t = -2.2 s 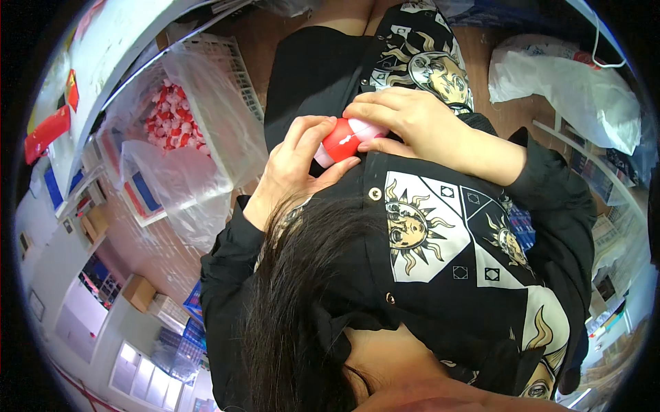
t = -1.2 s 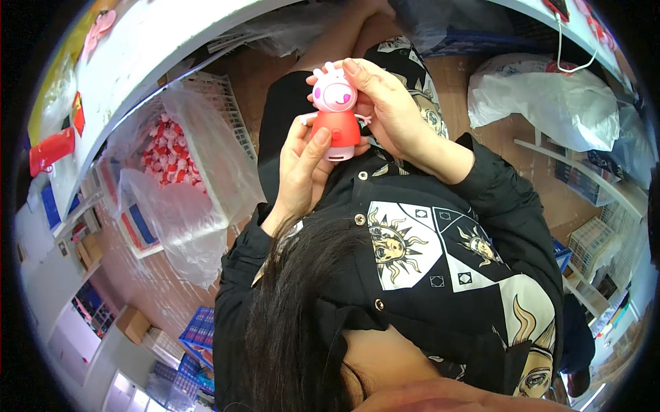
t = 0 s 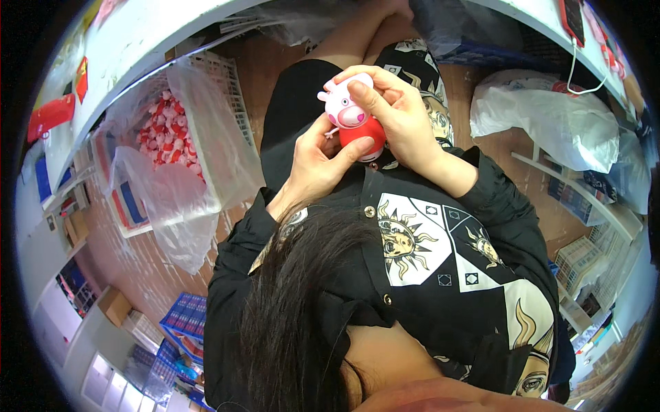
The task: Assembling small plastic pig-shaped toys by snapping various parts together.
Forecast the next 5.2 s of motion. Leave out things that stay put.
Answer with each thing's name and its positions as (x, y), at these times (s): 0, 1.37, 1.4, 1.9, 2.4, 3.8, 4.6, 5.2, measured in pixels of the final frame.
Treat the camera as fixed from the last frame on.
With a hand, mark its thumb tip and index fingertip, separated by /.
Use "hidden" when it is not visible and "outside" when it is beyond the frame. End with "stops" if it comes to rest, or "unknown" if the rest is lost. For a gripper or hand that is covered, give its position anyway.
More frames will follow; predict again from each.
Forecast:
assembled pink pig toy with red dress: (355, 118) (356, 108) (355, 108) (355, 109) (359, 109) (334, 173) (336, 170) (324, 168)
left hand: (367, 143)/(357, 109) (369, 147)/(360, 109) (368, 147)/(359, 108) (368, 146)/(357, 106) (374, 146)/(363, 108) (334, 187)/(324, 160) (331, 188)/(318, 176) (322, 184)/(311, 157)
right hand: (352, 84)/(339, 80) (359, 90)/(342, 64) (367, 87)/(344, 63) (367, 93)/(343, 69) (367, 72)/(343, 73) (349, 189)/(333, 147) (348, 186)/(333, 150) (342, 185)/(330, 140)

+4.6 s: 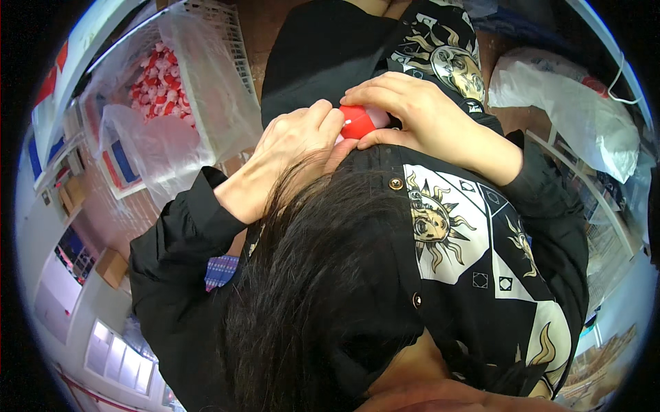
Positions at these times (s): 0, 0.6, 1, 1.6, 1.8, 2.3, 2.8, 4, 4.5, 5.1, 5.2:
assembled pink pig toy with red dress: (353, 124) (340, 120) (369, 90) (374, 97) (369, 94) (380, 97) (369, 91) (365, 75) (373, 55) outside outside
left hand: (344, 144)/(331, 129) (336, 139)/(324, 105) (376, 115)/(354, 83) (380, 115)/(371, 87) (379, 113)/(366, 87) (388, 121)/(365, 82) (380, 107)/(367, 83) (324, 44)/(340, 47) (355, 9)/(362, 23) (405, 30)/outside (409, 31)/outside
right hand: (366, 143)/(351, 99) (361, 143)/(351, 86) (359, 45)/(362, 50) (366, 46)/(375, 65) (361, 42)/(372, 63) (407, 39)/(384, 67) (361, 43)/(362, 54) (382, 101)/(369, 61) (373, 81)/(370, 55) (464, 16)/outside (475, 9)/outside

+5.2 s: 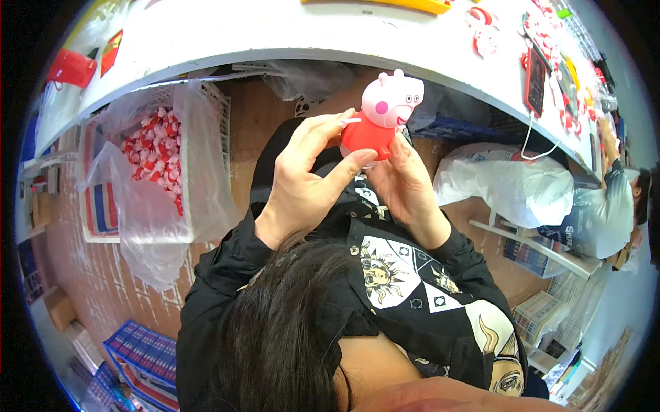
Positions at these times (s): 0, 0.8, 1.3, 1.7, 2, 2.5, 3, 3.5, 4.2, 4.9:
left hand: (361, 157)/(352, 123) (293, 121)/(286, 87) (307, 155)/(307, 139) (300, 149)/(305, 141) (299, 148)/(303, 140) (302, 147)/(306, 139) (300, 145)/(304, 139) (300, 145)/(305, 140) (309, 144)/(313, 139) (309, 145)/(315, 138)
right hand: (396, 141)/(366, 114) outside (480, 62)/(476, 51) (465, 31)/(472, 42) (482, 36)/(481, 34) (502, 37)/(485, 35) (498, 39)/(487, 33) (492, 36)/(482, 33) (491, 44)/(483, 36) (498, 49)/(490, 37)

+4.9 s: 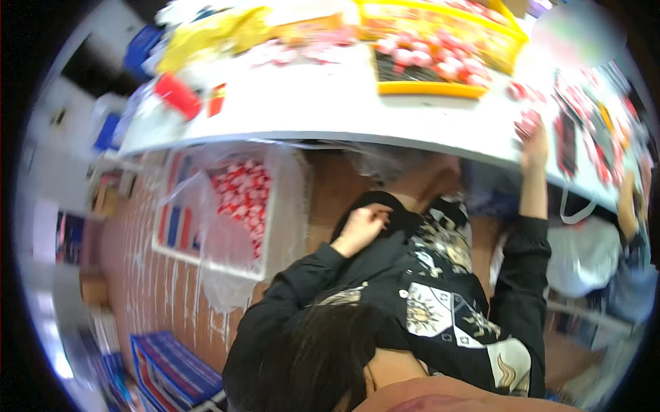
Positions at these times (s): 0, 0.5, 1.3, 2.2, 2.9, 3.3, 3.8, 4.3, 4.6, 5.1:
hollow pink pig half-shell: (528, 125) (456, 179) (447, 192) (430, 194) (435, 176) (436, 168) (434, 165) (433, 161) (430, 156) (425, 158)
pink pig face ball: (387, 46) (387, 46) (404, 55) (405, 39) (363, 25) (394, 58) hidden hidden hidden hidden
left hand: (385, 213)/(390, 208) (409, 82)/(413, 76) (413, 63)/(412, 59) (416, 37)/(417, 34) (379, 27)/(377, 18) (402, 50)/(400, 44) (383, 48)/(385, 44) outside/(317, 1) (326, 21)/(323, 25) (328, 31)/(305, 4)
right hand: (538, 123)/(532, 112) (476, 184)/(450, 177) (461, 203)/(439, 192) (445, 207)/(422, 197) (449, 195)/(428, 182) (451, 182)/(427, 177) unknown

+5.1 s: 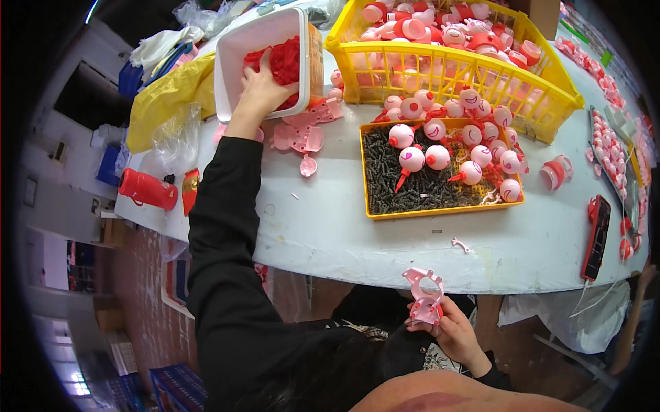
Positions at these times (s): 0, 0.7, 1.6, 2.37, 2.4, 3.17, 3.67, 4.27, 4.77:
hollow pink pig half-shell: (425, 300) (424, 307) (416, 317) (408, 342) (406, 341) (382, 250) (301, 237) (226, 223) (197, 224)
white plastic tub with orange label: (266, 64) (296, 59) (287, 81) stops
handful of small red plastic parts: (266, 66) (295, 63) (266, 32) hidden hidden (332, 210) stops
left hand: (301, 87)/(267, 50) (309, 75)/(310, 70) (279, 37)/(269, 27) (398, 145)/(382, 102) (381, 139)/(362, 98) (329, 340)/(333, 339) (365, 341)/(367, 337) (382, 297)/(384, 294) (392, 257)/(394, 258)
right hand: (442, 318)/(423, 294) (440, 324)/(422, 301) (435, 332)/(415, 310) (428, 351)/(405, 338) (428, 349)/(405, 338) (405, 274)/(377, 246) unknown

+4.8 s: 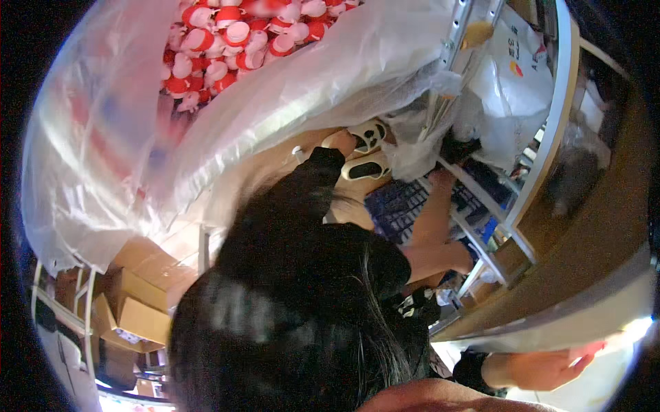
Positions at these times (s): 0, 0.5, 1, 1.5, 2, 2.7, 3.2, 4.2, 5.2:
hollow pink pig half-shell: (586, 350) (586, 336) (585, 320) (583, 304) (591, 185) (474, 325) (463, 320) (477, 315) (468, 313)
small red plastic lever: hidden hidden hidden hidden (353, 152) (504, 298) (490, 296) (479, 310) (462, 307)
left hand: (355, 136)/(351, 136) (394, 131)/(394, 132) (352, 153)/(352, 156) (289, 169)/(288, 171) (360, 160)/(365, 150) (495, 316)/(506, 314) (490, 312)/(493, 303) (487, 319)/(492, 320) (487, 319)/(490, 320)
right hand: (581, 359)/(597, 345) (609, 328)/(619, 320) (603, 334)/(608, 327) (592, 320)/(597, 289) (597, 205)/(596, 167) (470, 329)/(477, 322) (462, 325)/(469, 314) (469, 326)/(478, 306) (462, 321)/(470, 305)

